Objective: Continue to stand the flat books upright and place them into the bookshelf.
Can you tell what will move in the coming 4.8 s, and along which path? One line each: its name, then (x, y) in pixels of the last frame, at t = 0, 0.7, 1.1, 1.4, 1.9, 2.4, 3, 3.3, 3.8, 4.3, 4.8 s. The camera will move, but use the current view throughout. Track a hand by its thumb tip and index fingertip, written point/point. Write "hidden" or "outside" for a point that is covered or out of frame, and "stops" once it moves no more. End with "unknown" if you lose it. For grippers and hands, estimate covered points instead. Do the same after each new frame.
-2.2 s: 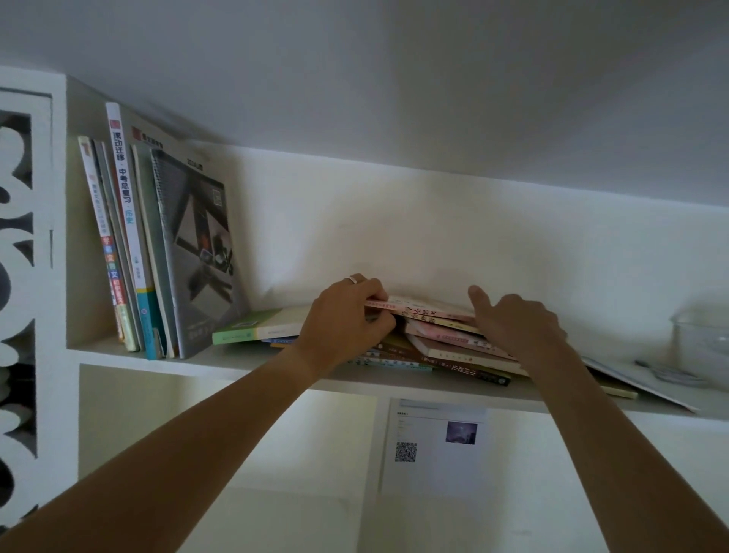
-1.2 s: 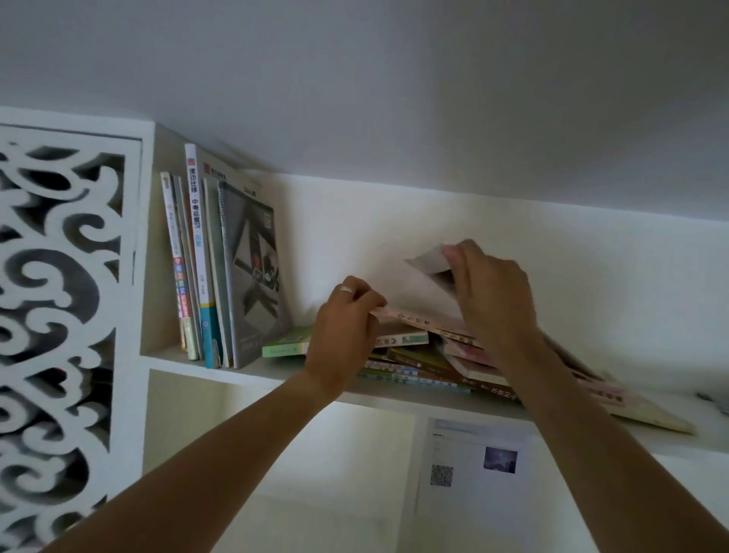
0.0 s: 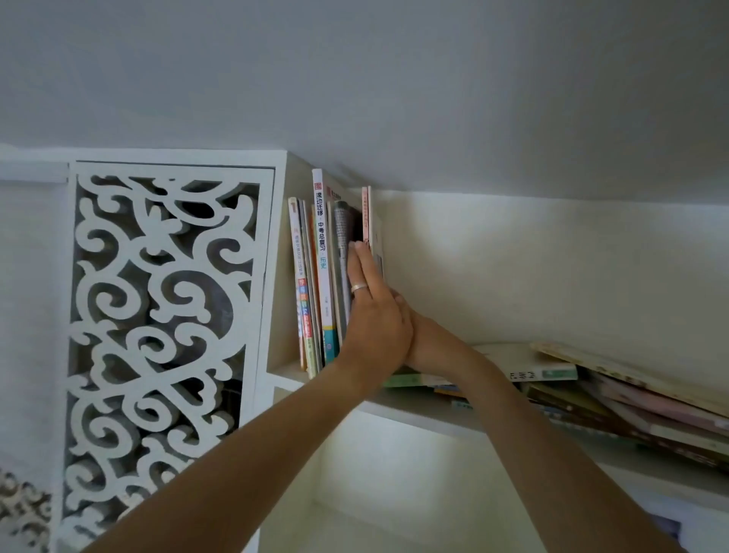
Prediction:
thin pink book with white magazine: (367, 257) (365, 303) stops
green and white book: (490, 367) (476, 368) (477, 350) (409, 291) (384, 288) (380, 302) stops
yellow picture book: (627, 374) (627, 374) (601, 346) (582, 363) (483, 273) (384, 275) (396, 294) (425, 313) stops
pink picture book: (661, 405) (661, 405) (661, 405) (661, 405) (661, 405) (661, 405) (661, 405) (693, 417) (621, 366) (443, 280) (406, 315)
left hand: (397, 297)/(367, 260) (461, 366)/(457, 357) (459, 363)/(457, 351) (413, 329)/(397, 317) (400, 330)/(396, 304) (402, 318)/(396, 290) (431, 329)/(420, 322) (624, 400)/(598, 373) (551, 338)/(554, 341) (458, 275)/(449, 266) (399, 304)/(403, 267)
right hand: (369, 347)/(371, 295) (489, 328)/(472, 334) (566, 341)/(590, 370) (571, 366)/(576, 357) (488, 261)/(484, 286) (398, 280)/(379, 282) (480, 315)/(467, 316) (591, 356)/(644, 402) (610, 360)/(592, 356) (433, 306)/(428, 295) (418, 352)/(407, 342)

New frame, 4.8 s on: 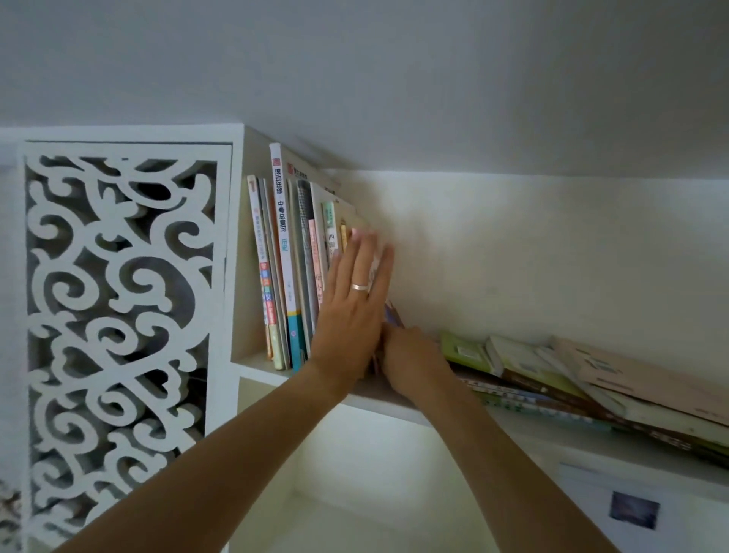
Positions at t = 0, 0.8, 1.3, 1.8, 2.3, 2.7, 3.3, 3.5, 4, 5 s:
salad cookbook with peach spine: (644, 382) (659, 382) (620, 385) (464, 262) (366, 269) (370, 275) (359, 286) stops
cream paperback: (661, 418) (661, 418) (661, 418) (661, 418) (661, 418) (661, 418) (669, 414) (720, 434) (534, 321) (381, 264)
left hand: (368, 288)/(373, 248) (560, 355)/(558, 354) (586, 395)/(582, 327) (449, 314)/(424, 275) (418, 326)/(373, 278) (407, 331)/(372, 283) (614, 389)/(608, 349) (662, 435)/(676, 396) (467, 283)/(445, 256) (401, 296)/(418, 289)
right hand: (391, 338)/(381, 327) (558, 347)/(608, 372) (595, 342)/(579, 342) (466, 291)/(459, 279) (372, 286)/(370, 282) (369, 315)/(371, 328) (626, 309)/(628, 348) (661, 300)/(629, 347) (575, 352)/(571, 356) (380, 348)/(392, 361)

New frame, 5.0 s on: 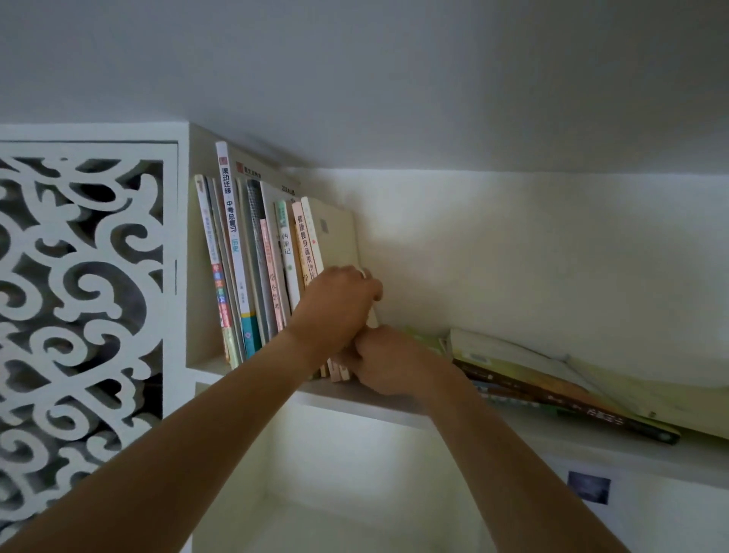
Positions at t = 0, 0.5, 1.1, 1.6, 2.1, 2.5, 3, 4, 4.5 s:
cream paperback: (336, 262) (334, 282) stops
dark-spined olive book with pale yellow book: (564, 393) (564, 393) (573, 394) (549, 347) (420, 258) (343, 255) (353, 274) (301, 238) (301, 238)
bunch of thin colourful booklets: (461, 371) (461, 371) (461, 371) (461, 371) (461, 371) (461, 371) (468, 378) (499, 379) (497, 336)
left hand: (359, 293)/(377, 286) (433, 280)/(448, 293) (554, 408)/(531, 292) (514, 355)/(488, 335) (407, 297)/(391, 273) (391, 315)/(367, 265) (384, 336)/(375, 335) (466, 389)/(468, 341) (464, 355)/(467, 310)
right hand: (338, 346)/(352, 359) (436, 325)/(428, 319) (549, 317)/(564, 374) (589, 313)/(605, 296) (401, 290)/(398, 266) (369, 283)/(358, 271) (445, 380)/(448, 346) (534, 311)/(549, 339) (562, 292)/(544, 304)

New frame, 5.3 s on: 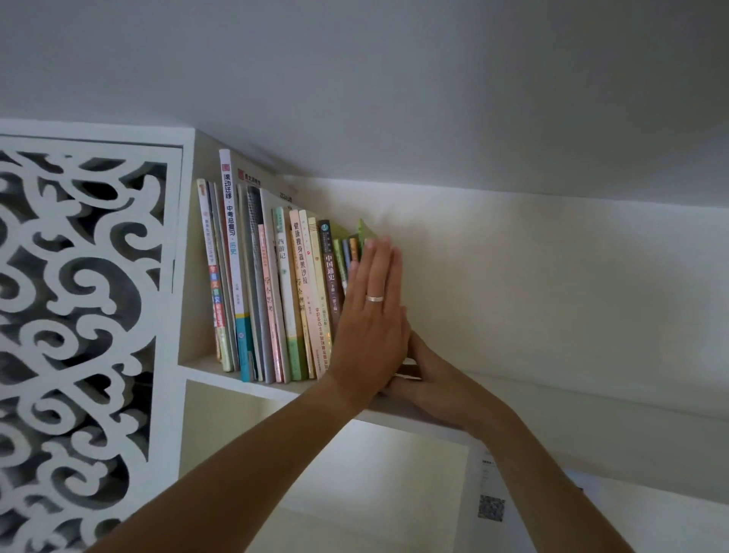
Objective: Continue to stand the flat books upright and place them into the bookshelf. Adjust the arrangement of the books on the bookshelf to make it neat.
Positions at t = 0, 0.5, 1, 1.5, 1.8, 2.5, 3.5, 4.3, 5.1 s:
bunch of thin colourful booklets: (362, 291) (360, 305) (360, 306) (360, 309) (360, 310) (360, 306) (370, 322) (364, 312) (351, 291)
left hand: (394, 301)/(388, 253) (351, 292)/(331, 247) (353, 295)/(331, 250) (355, 302)/(342, 257) (349, 301)/(337, 256) (345, 299)/(336, 258) (363, 248)/(345, 246) (278, 306)/(260, 260) (251, 279)/(235, 255)
right hand: (372, 381)/(382, 327) (340, 374)/(376, 309) (351, 357)/(379, 305) (365, 347)/(383, 305) (364, 354)/(376, 312) (359, 349)/(377, 313) (362, 356)/(378, 314) (315, 374)/(357, 314) (282, 336)/(361, 283)

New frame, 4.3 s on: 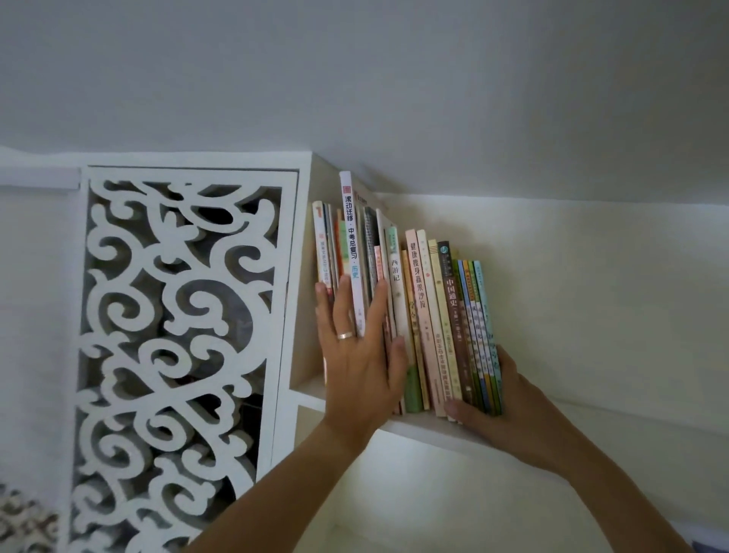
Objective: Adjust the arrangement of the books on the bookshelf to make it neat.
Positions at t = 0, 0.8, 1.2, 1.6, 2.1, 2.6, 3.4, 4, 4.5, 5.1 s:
bunch of thin colourful booklets: (482, 336) (468, 313) (474, 340) stops
tall white and teal textbook: (359, 291) (352, 286) (348, 289) (348, 288) (343, 292) (350, 294) (296, 308) (219, 314) (216, 297) (237, 307)
left hand: (396, 331)/(376, 282) (369, 301)/(349, 276) (365, 302)/(354, 283) (364, 300)/(354, 285) (370, 306)/(348, 281) (354, 318)/(337, 271) (288, 347)/(269, 256) (205, 361)/(184, 254) (201, 348)/(181, 239) (227, 351)/(203, 249)
right hand: (444, 407)/(470, 338) (411, 365)/(487, 306) (365, 353)/(467, 301) (375, 353)/(467, 304) (377, 350)/(467, 305) (375, 350)/(466, 307) (372, 359)/(403, 304) (325, 350)/(367, 312) (315, 340)/(372, 303) (329, 328)/(400, 275)

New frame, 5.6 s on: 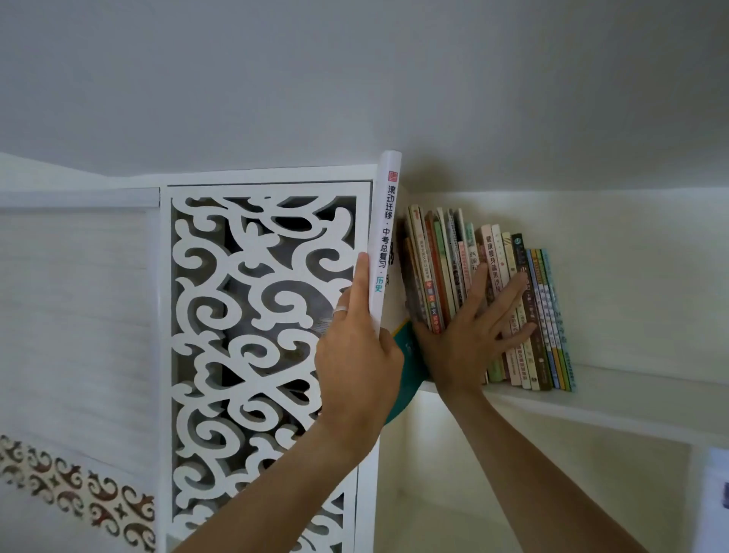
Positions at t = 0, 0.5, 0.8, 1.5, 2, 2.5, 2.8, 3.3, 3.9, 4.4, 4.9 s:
salad cookbook with peach spine: (498, 291) (498, 291) (498, 291) (498, 291) (498, 291) (498, 291) (498, 291) (498, 291) (498, 291) (498, 291) (524, 291)
cream paperback: (509, 302) (509, 302) (509, 302) (509, 302) (509, 302) (509, 302) (509, 302) (509, 302) (509, 302) (509, 302) (524, 291)
dark-spined olive book with pale yellow book: (530, 312) (530, 312) (530, 312) (530, 312) (530, 312) (530, 312) (530, 312) (530, 312) (530, 312) (530, 312) (576, 289)
bunch of thin colourful booklets: (551, 320) (551, 320) (551, 320) (551, 320) (551, 320) (551, 320) (551, 320) (551, 320) (551, 320) (551, 320) (561, 287)
tall white and teal textbook: (385, 291) (402, 276) (402, 273) (390, 267) (393, 273) stops
thin orange-spined booklet: hidden hidden hidden (406, 277) (405, 283) (522, 258) (633, 240) (575, 317) (551, 301) (552, 286) (562, 280)
left hand: (368, 324)/(351, 250) (404, 287)/(384, 253) (410, 276)/(398, 270) (415, 293)/(411, 264) (404, 307)/(404, 285) (513, 319)/(504, 303) (617, 310)/(605, 283) (568, 326)/(551, 308) (473, 325)/(459, 294) (483, 298)/(472, 268) (497, 273)/(483, 250)
right hand: (417, 307)/(491, 272) (422, 306)/(490, 274) (430, 303)/(486, 276) (426, 322)/(483, 277) (429, 318)/(484, 284) (552, 278)/(503, 270) (634, 298)/(614, 259) (590, 316)/(560, 318) (535, 318)/(549, 300) (498, 326)/(568, 282) (506, 324)/(573, 284)

